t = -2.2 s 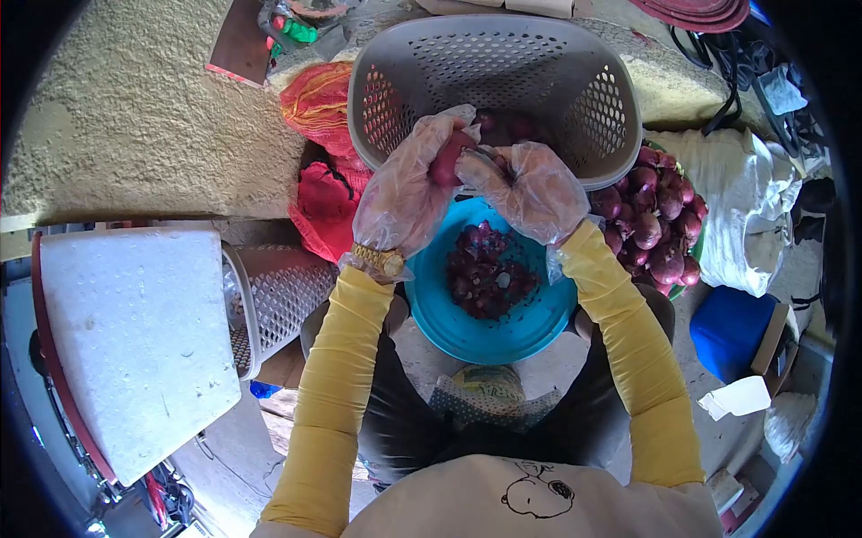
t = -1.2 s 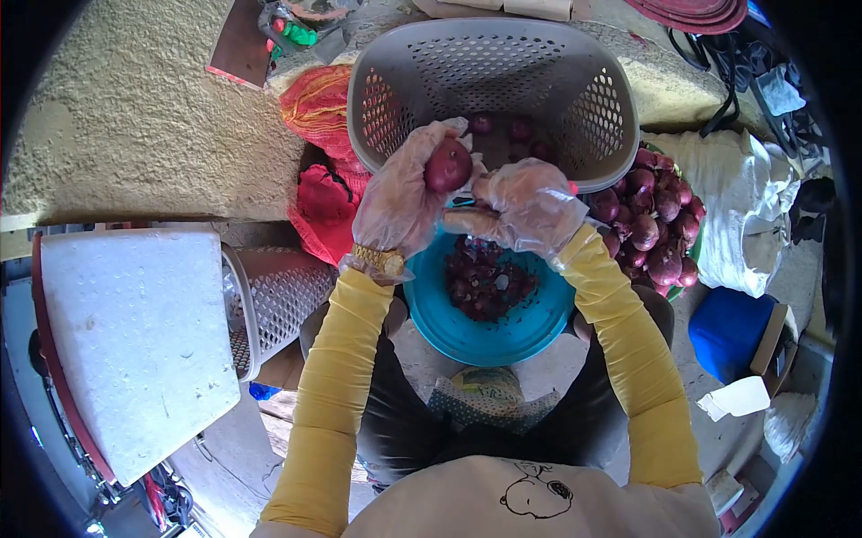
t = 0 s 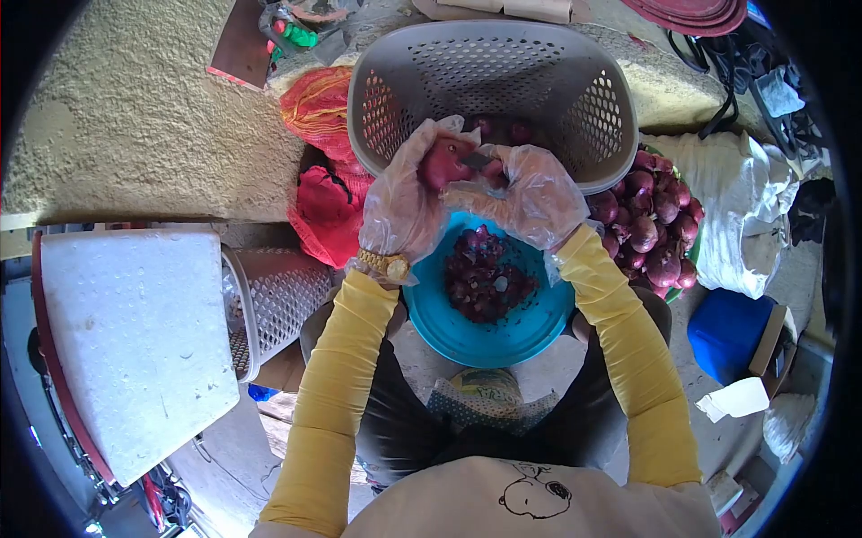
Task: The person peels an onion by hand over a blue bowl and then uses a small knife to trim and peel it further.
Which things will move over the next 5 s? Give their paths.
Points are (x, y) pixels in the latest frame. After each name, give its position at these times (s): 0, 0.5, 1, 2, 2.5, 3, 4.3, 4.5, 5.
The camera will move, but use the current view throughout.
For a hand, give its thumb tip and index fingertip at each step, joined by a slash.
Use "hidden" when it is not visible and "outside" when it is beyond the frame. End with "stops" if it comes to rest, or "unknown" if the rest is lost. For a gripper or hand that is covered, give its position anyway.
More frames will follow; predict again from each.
right hand: (449, 205)/(482, 172) (445, 204)/(477, 171) (451, 182)/(464, 178) (451, 193)/(472, 181) (446, 204)/(474, 173) (456, 210)/(493, 171) (455, 202)/(491, 175) (452, 202)/(491, 174) (458, 206)/(492, 175)

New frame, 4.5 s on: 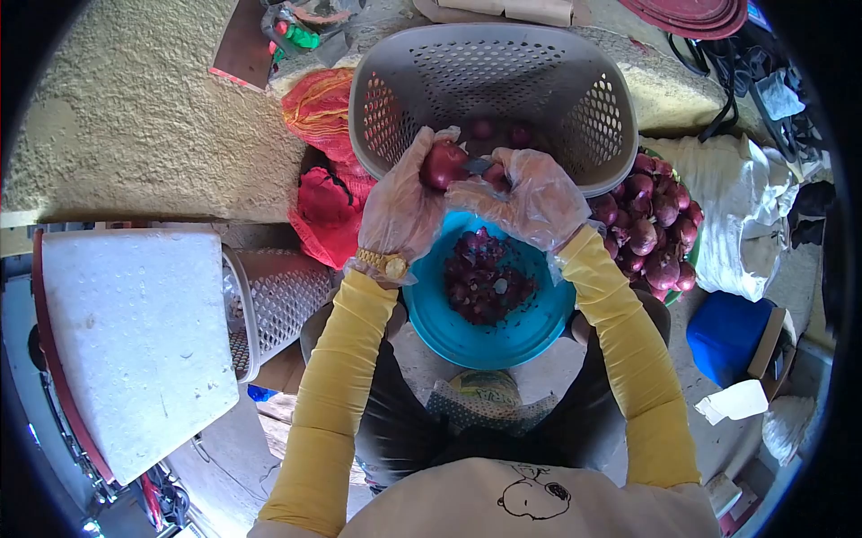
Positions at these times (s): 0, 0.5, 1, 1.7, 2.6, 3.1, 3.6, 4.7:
red onion: (444, 165) (450, 173) (457, 182) (452, 183) (433, 172) (433, 170) (441, 169) (453, 169)
small knife with red handle: (485, 168) (483, 168) (480, 184) (479, 197) (468, 243) (467, 245) (479, 174) (481, 175)
left hand: (414, 134)/(444, 132) (426, 136)/(466, 143) (446, 141)/(472, 163) (448, 148)/(475, 170) (408, 130)/(440, 142) (406, 131)/(441, 140) (444, 148)/(447, 136) (440, 142)/(461, 135)
right hand: (453, 204)/(492, 177) (458, 208)/(492, 177) (456, 219)/(490, 184) (458, 222)/(494, 198) (452, 279)/(486, 242) (466, 291)/(487, 243) (446, 219)/(480, 178) (449, 199)/(475, 179)

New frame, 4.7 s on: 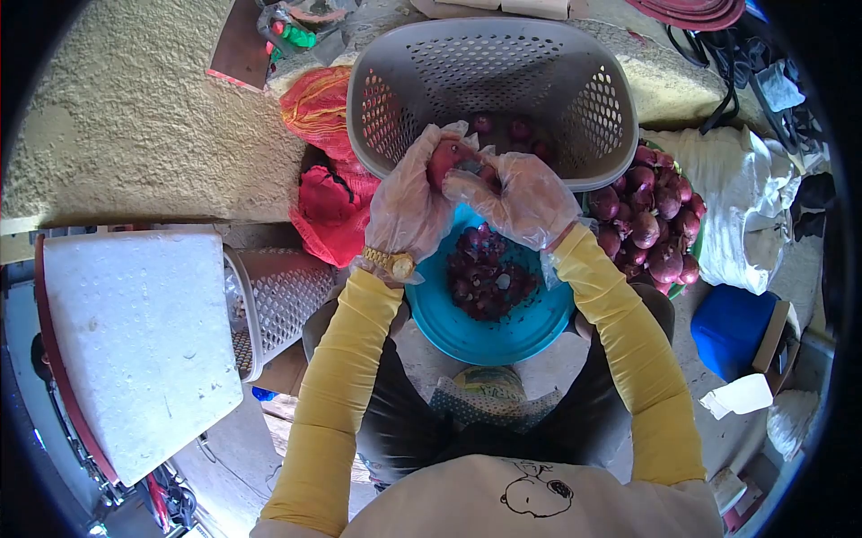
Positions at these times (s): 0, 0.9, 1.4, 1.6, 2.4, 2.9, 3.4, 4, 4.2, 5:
red onion: (451, 164) (421, 155) (426, 157) (431, 159) (447, 164) (441, 161) (450, 164) stops
small knife with red handle: (480, 169) (464, 224) (466, 230) (472, 183) (481, 164) stops
left hand: (437, 137)/(459, 130) (392, 122)/(425, 122) (400, 128)/(429, 123) (399, 125)/(436, 126) (434, 132)/(451, 128) (415, 125)/(447, 122) (438, 133)/(457, 128) (442, 133)/(459, 130) (426, 132)/(457, 132) (428, 130)/(459, 135)
right hand: (447, 194)/(474, 174) (454, 262)/(485, 224) (459, 269)/(491, 226) (443, 227)/(482, 193) (449, 185)/(467, 169) (446, 198)/(476, 171) (447, 188)/(466, 161) (449, 193)/(484, 171) (449, 191)/(480, 174) (451, 206)/(488, 172)

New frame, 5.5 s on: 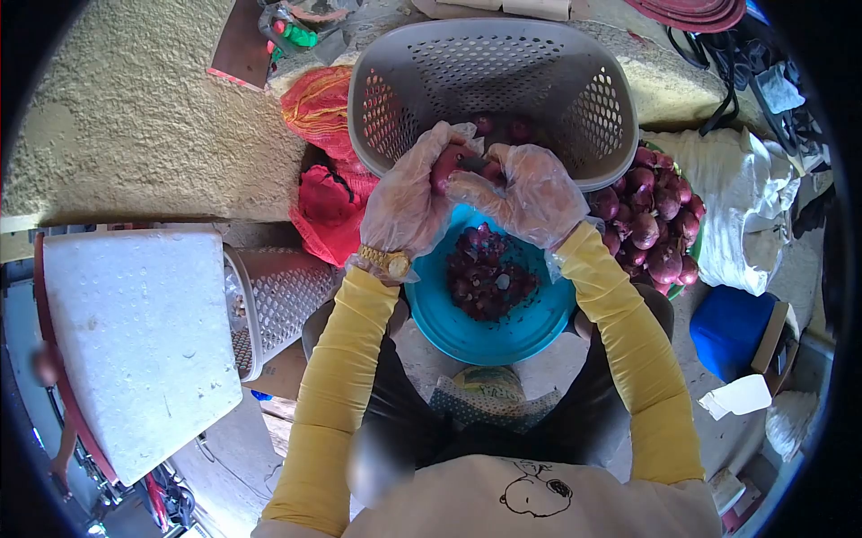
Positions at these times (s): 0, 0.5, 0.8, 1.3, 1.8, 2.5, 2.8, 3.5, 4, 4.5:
red onion: (453, 168) (454, 171) (456, 174) (437, 169) (453, 175) (433, 165) (428, 160) (447, 164) (443, 163) (450, 164)
small knife with red handle: (481, 165) (485, 168) (488, 179) (473, 192) (482, 176) (470, 240) (471, 242) (488, 160) (489, 153) (483, 162)
left hand: (432, 129)/(464, 133) (433, 130)/(465, 136) (436, 137)/(463, 143) (412, 129)/(443, 133) (436, 133)/(470, 143) (411, 125)/(441, 133) (397, 122)/(437, 127) (421, 133)/(456, 132) (412, 128)/(453, 128) (417, 124)/(460, 126)
right hand: (450, 197)/(481, 164) (454, 190)/(478, 178) (453, 198)/(484, 191) (450, 232)/(488, 187) (457, 202)/(484, 164) (450, 266)/(493, 241) (453, 274)/(485, 246) (454, 202)/(492, 178) (457, 192)/(494, 173) (449, 198)/(476, 173)

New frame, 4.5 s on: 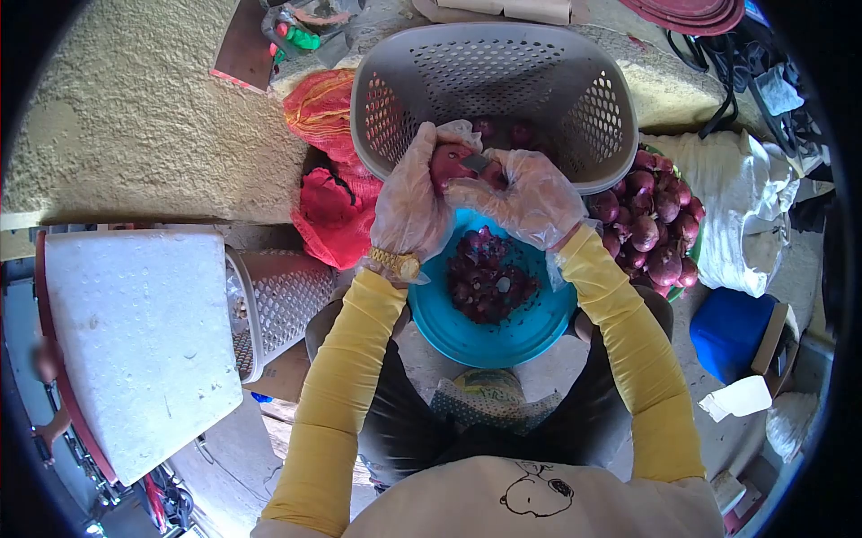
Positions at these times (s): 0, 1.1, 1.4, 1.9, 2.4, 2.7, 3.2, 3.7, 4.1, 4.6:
red onion: (453, 167) (451, 169) (452, 171) (456, 177) (457, 182) (454, 183) (436, 172) (441, 174) (459, 184) (460, 184)
small knife with red handle: (485, 165) (480, 194) (487, 171) (484, 177) (489, 185) (485, 200) (478, 227) (479, 193) stops
left hand: (420, 128)/(462, 129) (420, 133)/(458, 134) (422, 131)/(460, 141) (431, 131)/(474, 150) (432, 138)/(475, 158) (427, 135)/(469, 154) (401, 127)/(450, 142) (409, 125)/(462, 146) (439, 131)/(477, 157) (438, 135)/(478, 164)
right hand: (451, 201)/(478, 176) (458, 215)/(486, 192) (461, 212)/(494, 175) (463, 214)/(486, 171) (462, 213)/(490, 188) (463, 227)/(494, 197) (460, 260)/(494, 234) (460, 249)/(493, 195) (460, 232)/(484, 173) (466, 222)/(492, 182)

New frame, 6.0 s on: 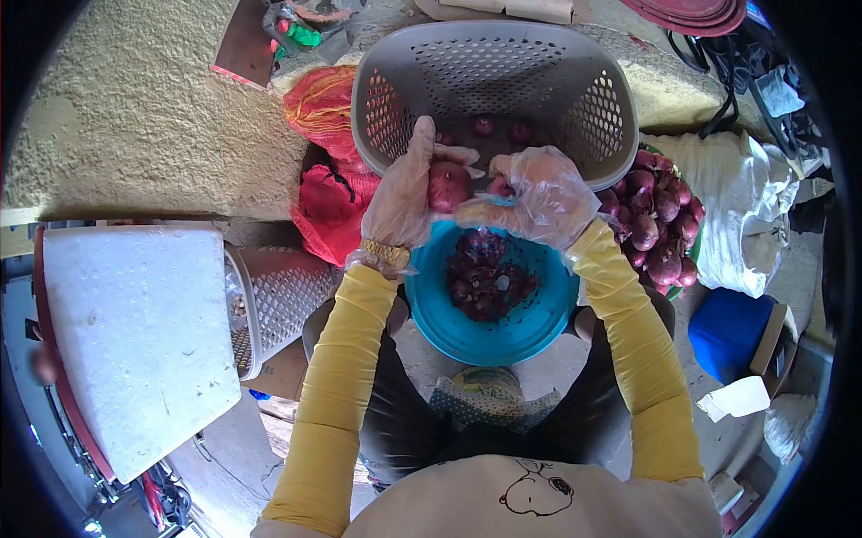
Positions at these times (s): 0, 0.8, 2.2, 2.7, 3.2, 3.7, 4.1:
red onion: (448, 186) (450, 164) (458, 196) stops
small knife with red handle: (488, 187) (493, 166) (491, 195) (495, 202) (494, 207) (491, 187) (487, 191)
left hand: (420, 122)/(467, 163) (423, 123)/(469, 142) (456, 139)/(478, 189) (465, 154)/(476, 191) (456, 155)/(467, 179) (453, 138)/(468, 175) (456, 144)/(468, 174)
right hand: (464, 235)/(505, 189) (477, 210)/(504, 169) (472, 228)/(496, 189) (473, 231)/(495, 191) (474, 237)/(492, 193) (475, 231)/(509, 181) (476, 231)/(505, 182)

